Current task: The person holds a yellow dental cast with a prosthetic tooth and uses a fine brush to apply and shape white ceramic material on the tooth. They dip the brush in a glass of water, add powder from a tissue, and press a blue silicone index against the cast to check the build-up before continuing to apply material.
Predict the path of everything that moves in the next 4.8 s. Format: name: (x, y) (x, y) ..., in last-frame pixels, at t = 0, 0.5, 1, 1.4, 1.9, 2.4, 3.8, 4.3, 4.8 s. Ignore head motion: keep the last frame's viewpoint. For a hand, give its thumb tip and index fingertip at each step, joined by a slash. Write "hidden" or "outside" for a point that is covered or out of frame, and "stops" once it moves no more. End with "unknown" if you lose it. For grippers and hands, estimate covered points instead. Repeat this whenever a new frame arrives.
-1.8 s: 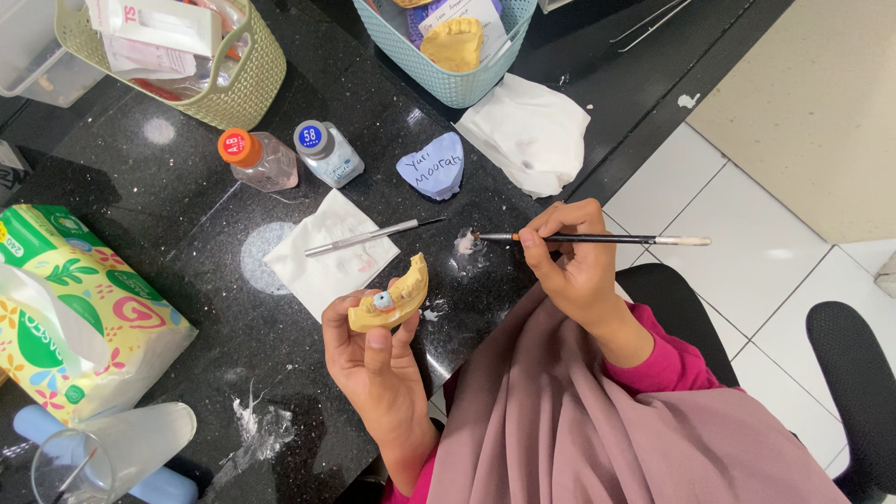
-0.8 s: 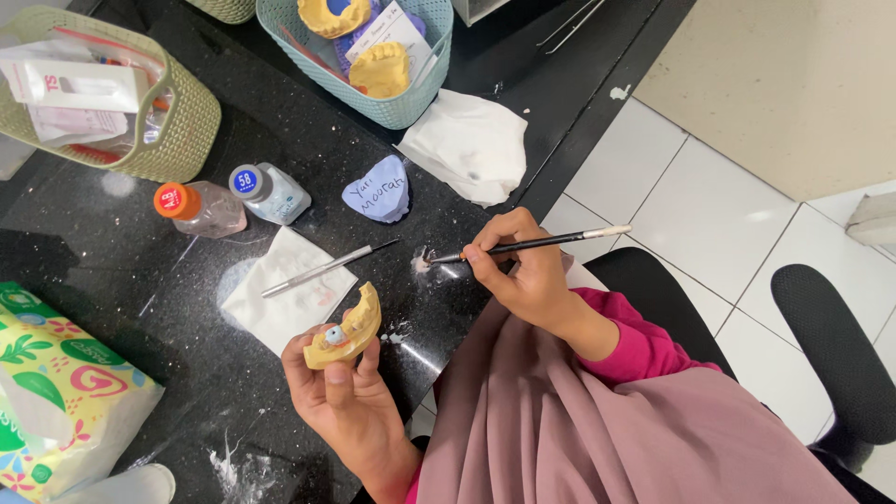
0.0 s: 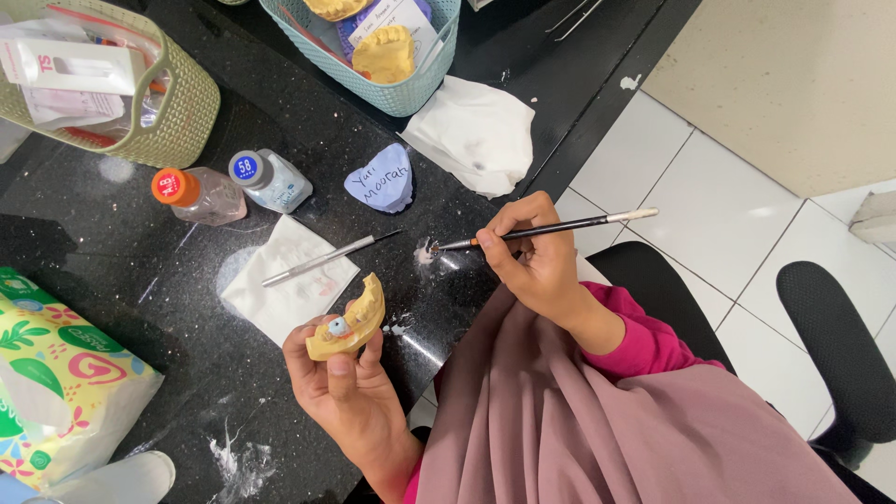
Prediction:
yellow dental cast with pale blue tooth: (351, 326) (353, 326) (352, 325) (357, 320) (454, 294) (490, 267) stops
fine black-handled brush: (543, 230) (540, 236) (529, 235) (552, 211) (590, 327) (583, 332) (574, 327) (570, 328) (567, 332)
left hand: (334, 353)/(313, 326) (335, 353)/(316, 327) (334, 354)/(316, 327) (343, 350)/(322, 323) (438, 321)/(418, 290) (488, 301)/(455, 276) stops
right hand: (485, 235)/(505, 227) (482, 238)/(503, 233) (474, 245)/(492, 236) (523, 208)/(535, 206) (558, 317)/(583, 298) (554, 314)/(582, 304) (538, 306)/(567, 306) (530, 307)/(561, 308) (529, 309)/(558, 316)

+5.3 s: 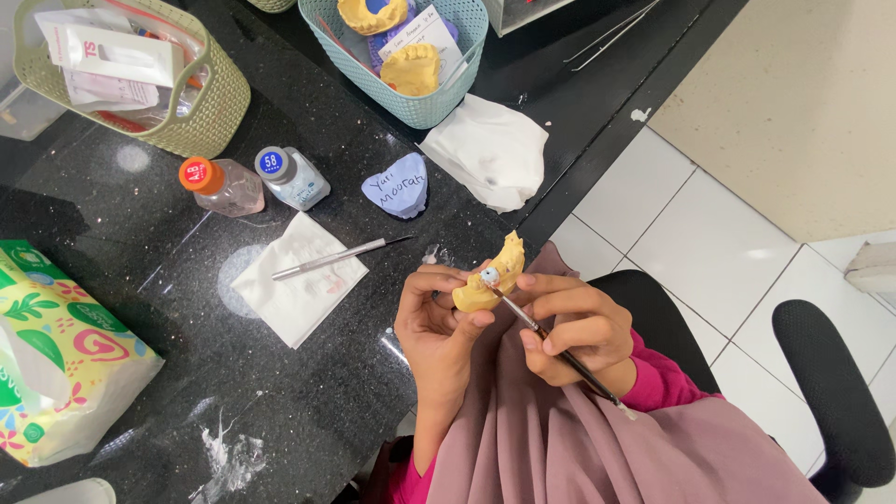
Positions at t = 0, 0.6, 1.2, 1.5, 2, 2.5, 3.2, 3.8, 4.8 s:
yellow dental cast with pale blue tooth: (493, 280) (494, 278) (496, 277) (496, 278) (495, 279) (496, 278) (495, 279) (492, 279) (514, 299)
fine black-handled brush: (563, 351) (564, 351) (563, 352) (563, 350) (565, 351) (564, 351) (566, 353) (568, 354) (549, 257)
left hand: (490, 311)/(459, 285) (492, 311)/(459, 283) (495, 310)/(462, 283) (493, 310)/(460, 285) (494, 311)/(461, 285) (492, 311)/(462, 285) (490, 310)/(462, 283) (487, 311)/(458, 284) (498, 330)/(474, 295)
right hand: (525, 325)/(555, 336) (529, 325)/(557, 333) (529, 325)/(557, 331) (530, 324)/(560, 330) (531, 325)/(561, 332) (529, 325)/(558, 332) (532, 328)/(563, 335) (539, 331)/(567, 332) (509, 223)/(531, 214)

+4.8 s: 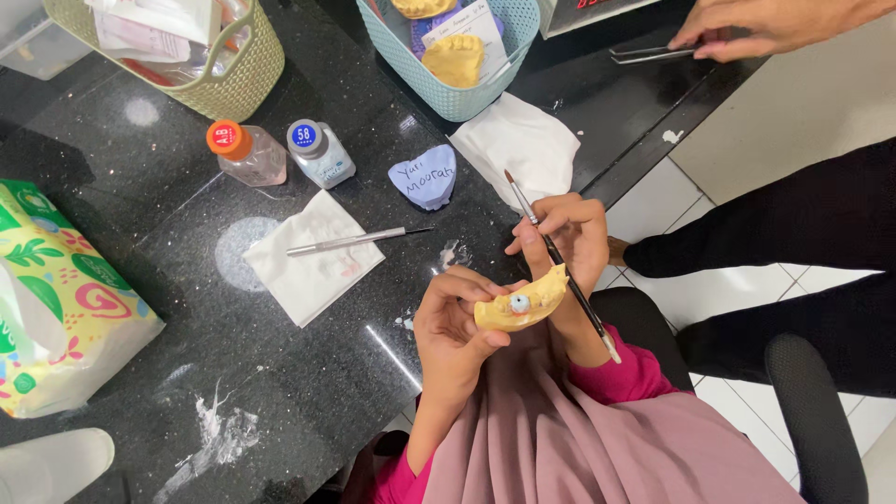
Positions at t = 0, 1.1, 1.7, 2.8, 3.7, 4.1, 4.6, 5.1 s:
yellow dental cast with pale blue tooth: (524, 304) (350, 327) (374, 320) stops
fine black-handled brush: (561, 266) (557, 264) (559, 270) (557, 272) (570, 294) (640, 282) (635, 291) (579, 277)
left hand: (505, 334)/(482, 296) (335, 367)/(313, 329) (351, 353)/(336, 318) (347, 351)/(332, 320) (344, 346)/(330, 312) (345, 343)/(331, 311) stops
right hand: (525, 228)/(548, 222) (511, 231)/(533, 223) (511, 235)/(534, 228) (507, 236)/(528, 230) (557, 285)/(547, 261) (668, 253)/(594, 273) (638, 272)/(618, 255) (579, 249)/(556, 248)

